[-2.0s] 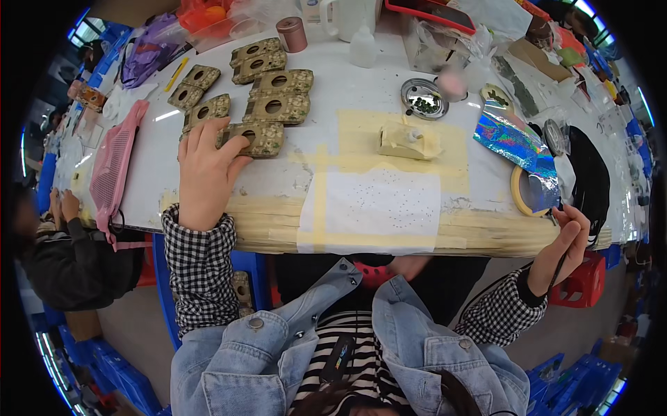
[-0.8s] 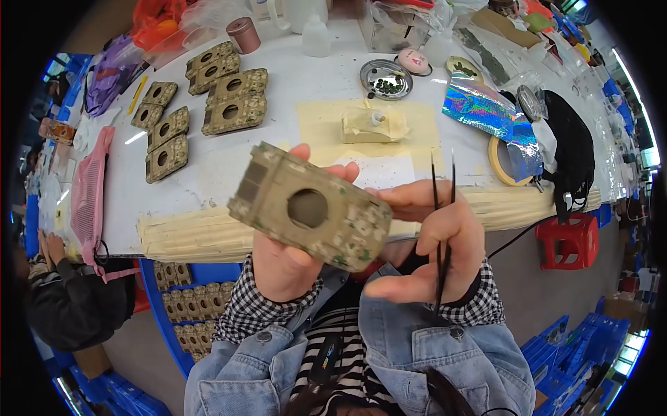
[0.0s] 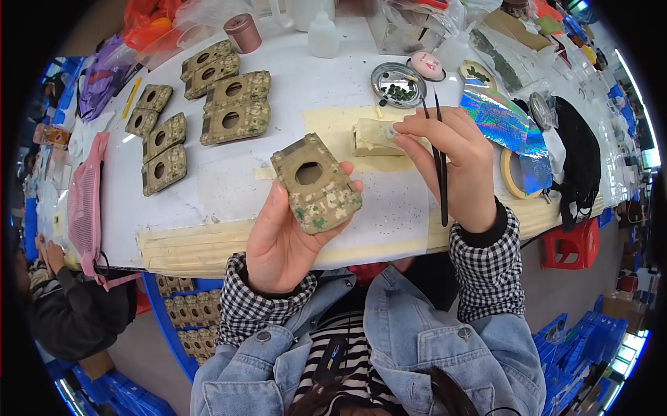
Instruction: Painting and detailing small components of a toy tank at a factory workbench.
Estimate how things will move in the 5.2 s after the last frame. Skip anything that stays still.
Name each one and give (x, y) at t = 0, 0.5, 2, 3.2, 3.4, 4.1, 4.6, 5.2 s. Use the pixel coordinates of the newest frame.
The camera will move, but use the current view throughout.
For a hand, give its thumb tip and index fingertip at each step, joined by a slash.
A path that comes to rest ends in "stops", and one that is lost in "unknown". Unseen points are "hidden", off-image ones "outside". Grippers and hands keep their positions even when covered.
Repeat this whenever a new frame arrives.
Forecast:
camouflage toy tank hull: (315, 184) (336, 192) (297, 189) (288, 206) (288, 207) (289, 206) (289, 206) hidden
black tweezers: (439, 158) (466, 203) (456, 157) (429, 195) (427, 195) (426, 195) (426, 195) (423, 208)
glue needle with taped handle: (397, 133) (409, 188) (414, 122) (401, 134) stops
left hand: (271, 184)/(315, 152) (299, 186)/(312, 146) (237, 194)/(289, 153) (229, 206)/(280, 156) (228, 208)/(279, 157) unknown
right hand: (405, 141)/(412, 128) (412, 190)/(415, 168) (426, 124)/(433, 118) (397, 195)/(391, 188) (397, 195)/(391, 188) (395, 195)/(389, 188) (396, 195)/(390, 188) (392, 210)/(390, 194)

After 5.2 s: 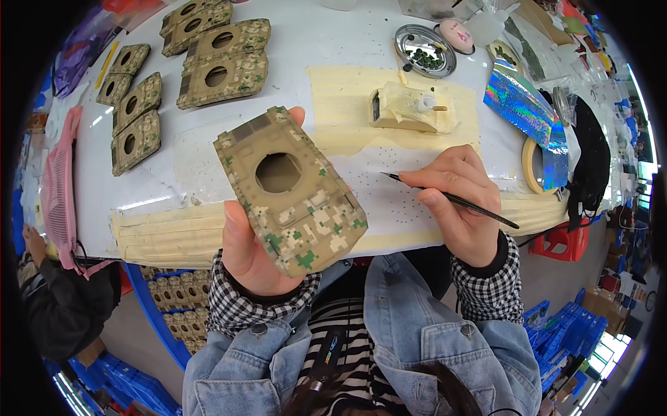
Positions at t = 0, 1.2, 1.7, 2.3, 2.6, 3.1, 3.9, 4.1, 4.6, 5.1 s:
camouflage toy tank hull: hidden (344, 224) (345, 227) (357, 255) (359, 259) (359, 258) (361, 259) (359, 258) (343, 198) (339, 189)
black tweezers: (451, 199) (451, 238) (483, 214) (500, 178) (499, 181) (496, 178) (495, 175) (494, 174) (511, 261) (491, 262)
right hand: (414, 196)/(413, 177) (414, 238)/(422, 195) (447, 217)/(449, 179) (486, 173)/(456, 173) (481, 177)/(455, 174) (479, 174)/(451, 171) (477, 170)/(449, 170) (479, 167)/(446, 170) (475, 265)/(458, 240) (423, 259)/(414, 233)

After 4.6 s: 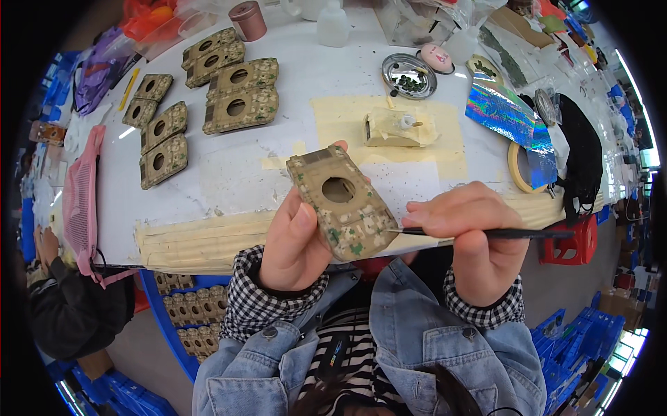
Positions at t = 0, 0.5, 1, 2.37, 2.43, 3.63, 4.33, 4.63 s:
black tweezers: (479, 233) (461, 235) (454, 227) (451, 228) (451, 229) (482, 173) (443, 195) (443, 194)
glue needle with taped handle: (417, 124) (417, 124) (417, 124) (417, 124) (417, 124) (434, 123) (386, 187) (387, 186)
right hand: (448, 239)/(431, 221) (404, 239)/(393, 217) (399, 229)/(392, 211) unknown

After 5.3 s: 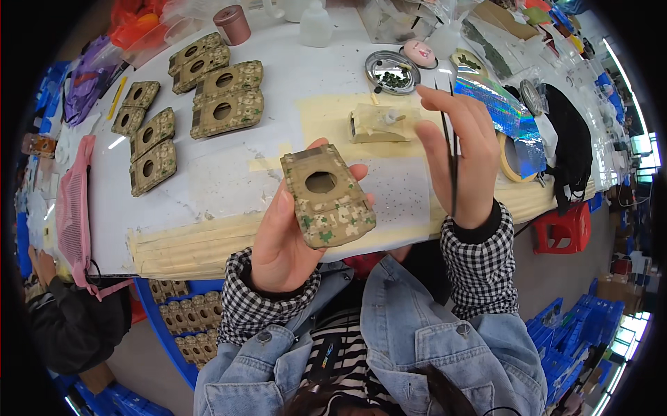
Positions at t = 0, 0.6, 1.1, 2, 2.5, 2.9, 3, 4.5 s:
black tweezers: (449, 146) (473, 209) (468, 208) (466, 207) (466, 207) (473, 205) (484, 204) (436, 193)
left hand: (278, 183)/(323, 145) (254, 191)/(317, 144) (254, 193)/(320, 146) (256, 194)/(319, 146) (256, 194)/(319, 145) (261, 191)/(322, 146) (265, 186)/(322, 145) (281, 178)/(339, 156)
right hand: (423, 124)/(434, 95) (450, 202)/(439, 199) (443, 200)/(434, 197) (442, 200)/(433, 197) (443, 199)/(432, 197) (455, 196)/(440, 195) (464, 195)/(445, 190) (372, 215)/(353, 199)

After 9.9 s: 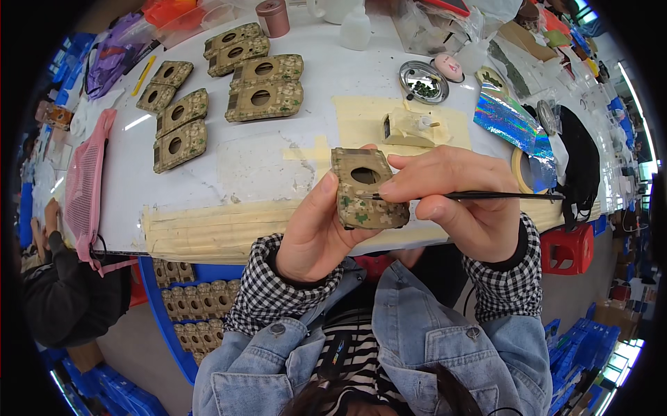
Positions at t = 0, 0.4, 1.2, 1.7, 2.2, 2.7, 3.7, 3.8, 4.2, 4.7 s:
black tweezers: (466, 196) (465, 203) (465, 190) (463, 190) (464, 192) (467, 182) (478, 160) (469, 155) (495, 159) (462, 179)
glue needle with taped handle: (435, 124) (435, 124) (435, 124) (435, 124) (435, 124) (435, 124) (435, 124) (439, 124) (458, 119) (419, 168)
right hand: (411, 214)/(398, 191) (408, 220)/(397, 194) (421, 206)/(399, 187) (411, 204)/(396, 189) (419, 205)/(399, 192) (433, 195)/(404, 177) (451, 134)/(458, 120) (442, 134)/(450, 119) (460, 130)/(469, 119) (418, 167)/(416, 160)

